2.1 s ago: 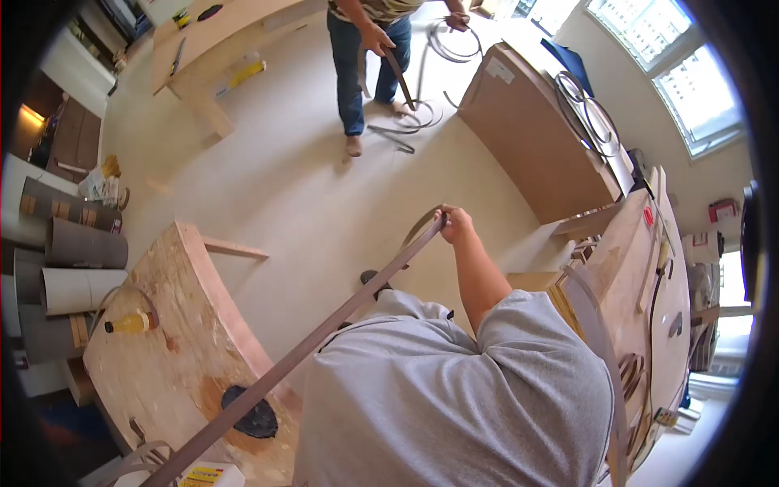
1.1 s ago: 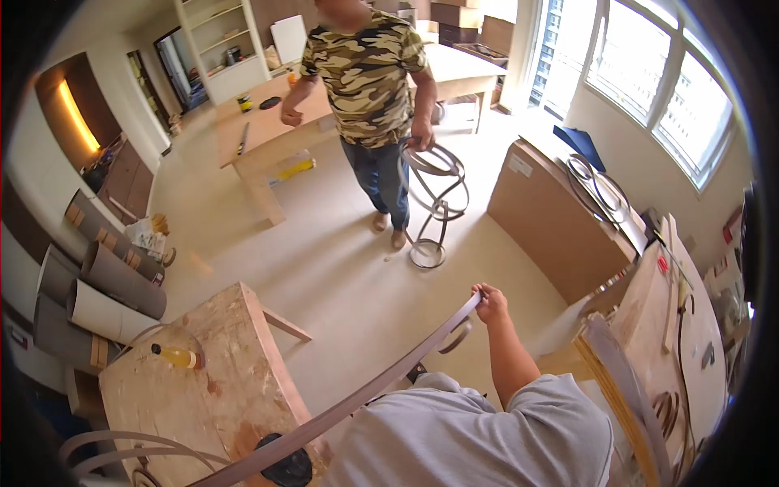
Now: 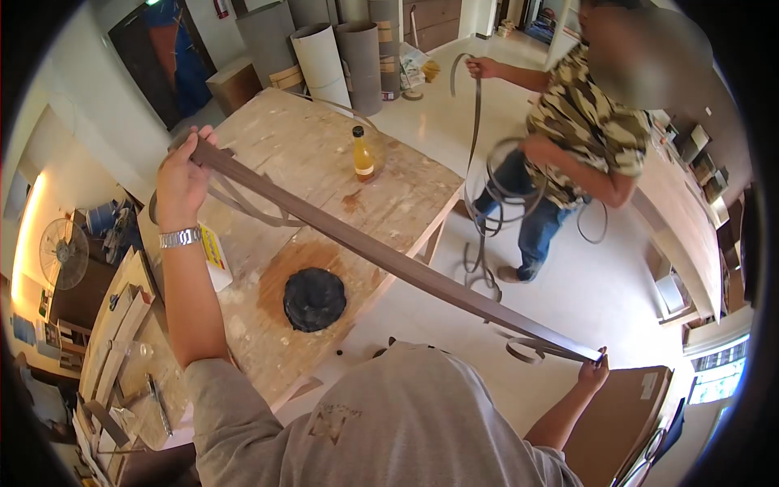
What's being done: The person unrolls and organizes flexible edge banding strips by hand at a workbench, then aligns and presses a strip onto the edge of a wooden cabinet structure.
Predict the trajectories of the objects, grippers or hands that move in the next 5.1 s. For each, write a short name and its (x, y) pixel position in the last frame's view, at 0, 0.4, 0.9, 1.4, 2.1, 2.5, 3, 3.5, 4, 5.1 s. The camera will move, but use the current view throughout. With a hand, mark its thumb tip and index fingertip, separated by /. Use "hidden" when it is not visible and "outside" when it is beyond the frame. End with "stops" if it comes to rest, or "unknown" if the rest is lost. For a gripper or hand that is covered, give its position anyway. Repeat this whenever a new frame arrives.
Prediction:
bunch of brown edge banding strips: (383, 256) (380, 276) (377, 278) (383, 264) (374, 261) (389, 245) (453, 294) (484, 297) (407, 307) (388, 296)
left hand: (191, 134)/(195, 129) (191, 129)/(201, 121) (195, 124)/(206, 110) (213, 133)/(220, 126) (179, 158)/(180, 164) (232, 254)/(214, 251) (450, 281)/(440, 276) (504, 301)/(497, 290) (392, 331)/(394, 328) (374, 286)/(371, 281)
right hand: (606, 356)/(605, 349) (597, 371)/(596, 365) (592, 373)/(589, 369) (604, 356)/(602, 352) (626, 308)/(623, 311) (621, 234)/(622, 241) (606, 192)/(597, 189) (585, 191)/(582, 191) (560, 183)/(560, 185) (466, 112)/(456, 103)

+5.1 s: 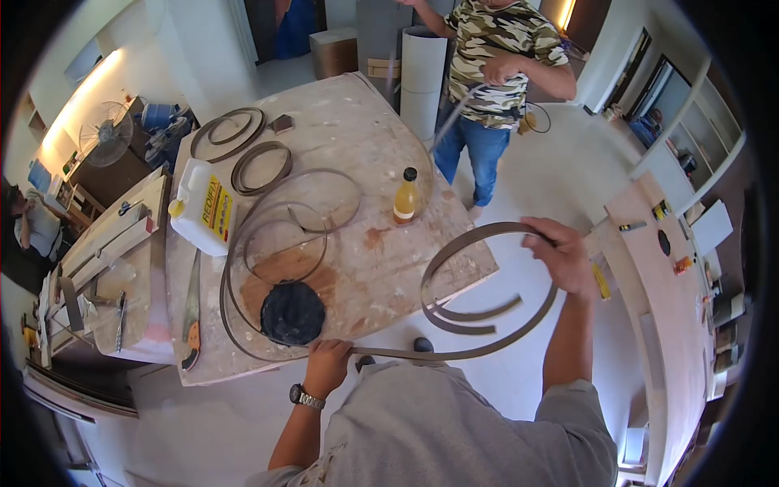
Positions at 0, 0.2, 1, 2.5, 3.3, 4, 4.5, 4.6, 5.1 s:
bunch of brown edge banding strips: (371, 352) (372, 343) (293, 267) (294, 249) stops
white glue jug with yellow cap: (204, 208) (204, 208) (204, 208) (192, 219) (151, 245) (153, 259) stops
left hand: (351, 353)/(351, 347) (359, 346)/(359, 341) (361, 310)/(358, 300) (287, 469)/(289, 468) (260, 476)/(264, 475) outside (251, 486)/(251, 486) (239, 478)/(240, 477) (263, 477)/(269, 479)
right hand: (530, 240)/(523, 222) (466, 234)/(452, 214) (413, 299)/(402, 293) (172, 182)/(182, 176) (122, 218)/(129, 198) (128, 242)/(132, 235) (193, 388)/(201, 387) (203, 375)/(213, 374) (189, 341)/(197, 343)

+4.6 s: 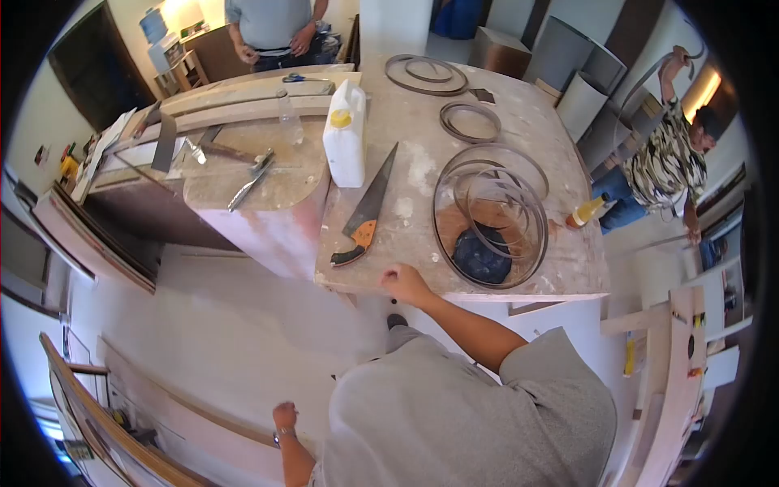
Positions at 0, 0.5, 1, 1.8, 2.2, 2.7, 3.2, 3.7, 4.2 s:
left hand: (294, 406)/(293, 405) (332, 412)/(334, 416) (334, 450)/(336, 449) outside outside outside outside outside outside
right hand: (380, 277)/(385, 281) (348, 236)/(357, 243) (324, 328)/(331, 327) (441, 381)/(450, 383) (459, 386)/(468, 388) (425, 465)/(433, 461) (455, 466)/(463, 461) (471, 449)/(481, 445) (469, 430)/(474, 425)

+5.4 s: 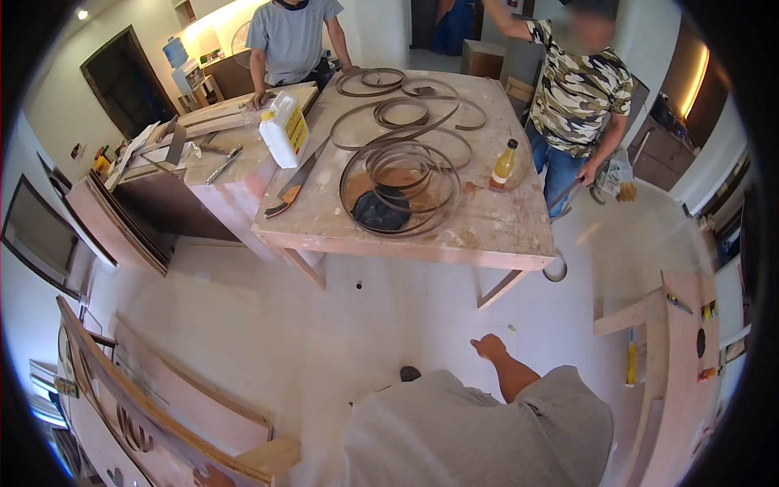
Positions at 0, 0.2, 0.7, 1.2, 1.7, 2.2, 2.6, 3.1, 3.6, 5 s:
single brown edge banding strip: hidden hidden (143, 443) (158, 444) (214, 435) (367, 436) (404, 410) (449, 420) (471, 411) (419, 345)
left hand: (205, 461)/(193, 468) (225, 480)/outside (235, 484)/(224, 485) (249, 461)/(246, 457) (296, 436)/(289, 425) (355, 424)/(357, 419) (322, 429)/(321, 428) (441, 427)/(440, 422) (342, 430)/(341, 425) (390, 415)/(403, 405)
right hand: (472, 344)/(483, 345) (466, 341)/(475, 341) (423, 362)/(430, 362) (259, 476)/(254, 464) (365, 456)/(366, 455) (453, 458)/(453, 445) (633, 344)/(627, 347) (457, 440)/(452, 411) (642, 345)/(643, 333) (468, 371)/(457, 382)

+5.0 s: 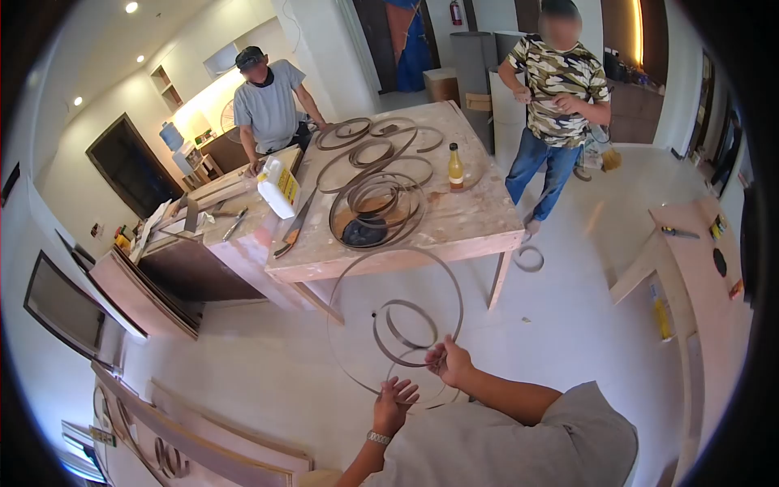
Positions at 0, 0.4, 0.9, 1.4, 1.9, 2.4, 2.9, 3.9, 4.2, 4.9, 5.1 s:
single brown edge banding strip: (397, 317) (407, 314) (403, 366) (416, 354) (416, 351) (430, 348) (436, 347) (439, 341) (378, 339) (209, 301) (187, 288)
left hand: (382, 381)/(399, 378) (404, 376)/(406, 368) (415, 383)/(410, 375) (407, 383)/(395, 372) (386, 400)/(376, 392) (400, 387)/(394, 385) (391, 391)/(385, 386) (372, 358)/(382, 364) (332, 363)/(341, 368) (249, 337)/(249, 334) (207, 321)/(208, 316)
right hand: (447, 334)/(439, 346) (415, 365)/(409, 381) (419, 376)/(418, 379) (413, 367)/(405, 354) (459, 299)/(454, 287) (465, 312)/(454, 309) (478, 287)/(472, 290) (513, 269)/(501, 273) (424, 283)/(418, 286) (162, 300)/(169, 304) (152, 280)/(158, 287)

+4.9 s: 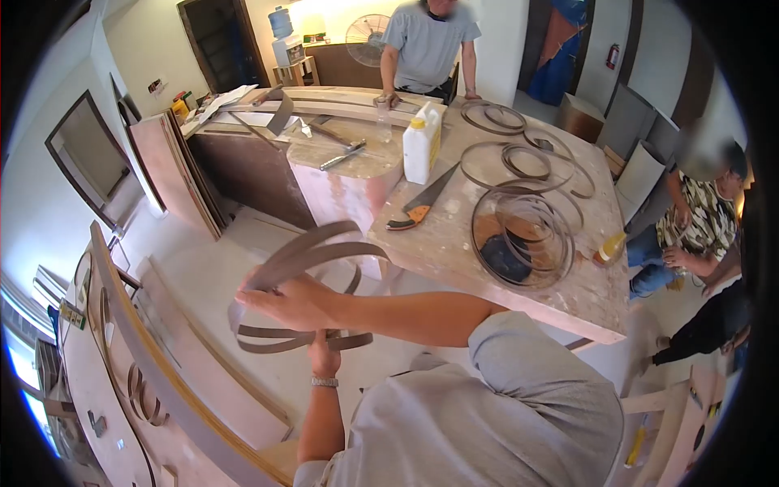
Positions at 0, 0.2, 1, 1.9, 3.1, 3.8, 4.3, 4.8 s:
single brown edge banding strip: (304, 280) (274, 247) (275, 133) (326, 106) (332, 114) (332, 114) (332, 114) hidden
left hand: (327, 329)/(325, 321) (277, 291)/(280, 283) (273, 169)/(279, 167) (326, 103)/(329, 113) (357, 232)/(357, 241) (462, 249)/(463, 248) (476, 209)/(469, 211) (511, 262)/(510, 265)
right hand: (244, 297)/(252, 299) (224, 231)/(227, 242) (258, 88)/(255, 97) (346, 125)/(341, 135) (365, 366)/(354, 371) (376, 393)/(374, 397) (507, 345)/(502, 349) (464, 406)/(456, 411)

